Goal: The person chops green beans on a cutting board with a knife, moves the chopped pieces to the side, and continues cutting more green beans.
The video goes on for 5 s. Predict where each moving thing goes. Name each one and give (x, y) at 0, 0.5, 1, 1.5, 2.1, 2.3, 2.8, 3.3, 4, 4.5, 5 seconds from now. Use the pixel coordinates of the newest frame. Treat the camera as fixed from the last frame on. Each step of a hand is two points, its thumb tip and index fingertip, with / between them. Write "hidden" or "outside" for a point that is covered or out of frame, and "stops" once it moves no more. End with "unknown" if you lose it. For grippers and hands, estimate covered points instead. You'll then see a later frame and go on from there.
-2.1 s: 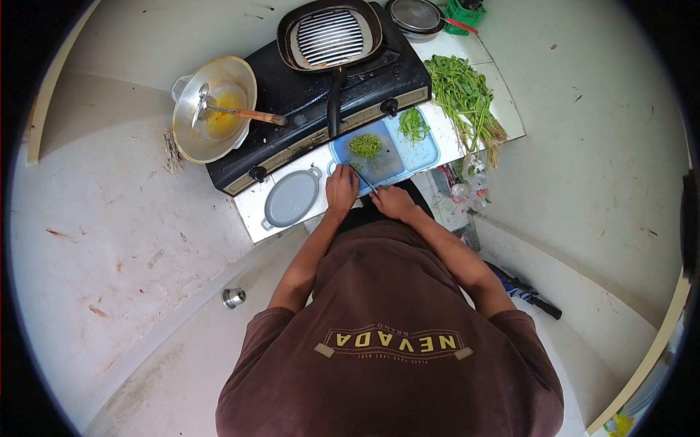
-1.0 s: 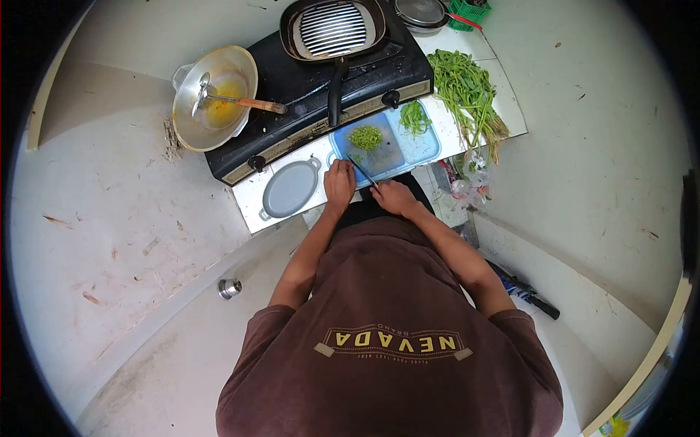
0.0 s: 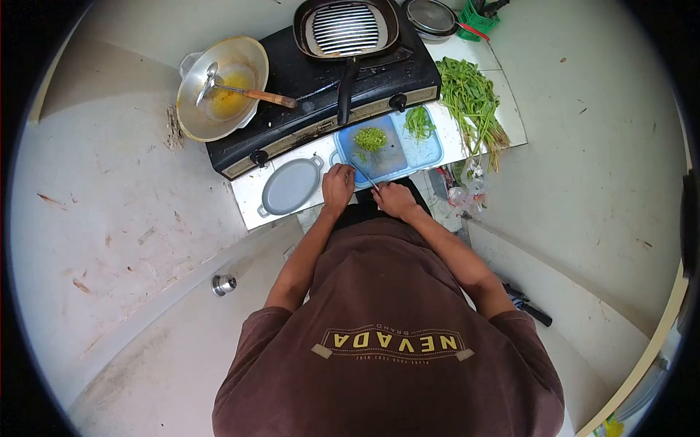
red-handled kitchen knife: (369, 179) (382, 156) (387, 157) (390, 162) (453, 168) (457, 170) (457, 172) (455, 170) (456, 169) (458, 167) (456, 163)
left hand: (352, 172)/(352, 171) (356, 170)/(353, 152) (362, 156)/(368, 141) (360, 162)/(365, 144) (415, 138)/(418, 128) (411, 134)/(413, 127) (416, 136)/(417, 129) (418, 137)/(415, 133) (420, 140)/(426, 137) (420, 140)/(423, 136) (428, 126)/(427, 124)
right hand: (373, 191)/(382, 192) (384, 166)/(395, 166) (399, 169)/(410, 165) (403, 172)/(410, 167) (454, 176)/(461, 176) (458, 180)/(465, 183) (458, 182)/(463, 188) (454, 181)/(461, 185) (456, 180)/(461, 183) (458, 176)/(463, 181) (458, 174)/(462, 179)

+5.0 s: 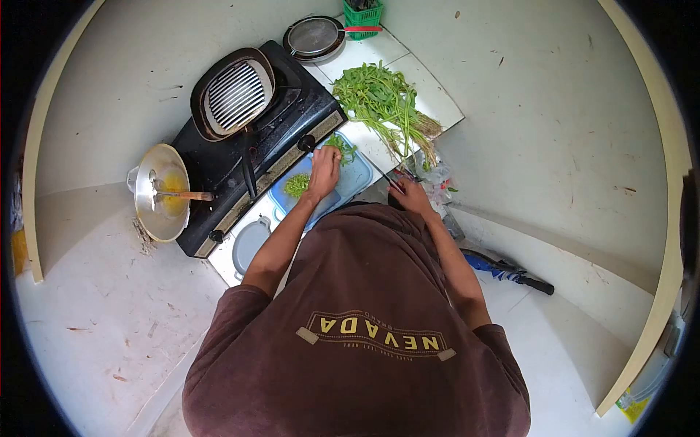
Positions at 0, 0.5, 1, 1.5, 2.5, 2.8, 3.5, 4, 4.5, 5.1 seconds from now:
red-handled kitchen knife: (385, 176) (351, 125) (334, 119) (342, 118) (313, 178) (316, 196) (310, 191) (297, 200) (310, 206) (311, 207)
green bean: (335, 152) (340, 149) (335, 150) (330, 152) (311, 209) (293, 218) (283, 244) (286, 253) (292, 222) (297, 213)
left hand: (339, 156)/(338, 154) (338, 149)/(334, 143) (338, 160)/(335, 153) (328, 156)/(326, 147) (315, 212)/(316, 210) (293, 223)/(294, 221) (285, 245)/(285, 243) (289, 254)/(286, 251) (294, 220)/(291, 215) (297, 221)/(296, 214)
right hand: (388, 188)/(398, 189) (348, 150)/(358, 151) (339, 140)/(348, 141) (350, 142)/(359, 147) (316, 202)/(324, 202) (330, 203)/(336, 197) (325, 190)/(326, 182) (308, 203)/(311, 196) (323, 210)/(327, 200) (326, 213)/(331, 204)

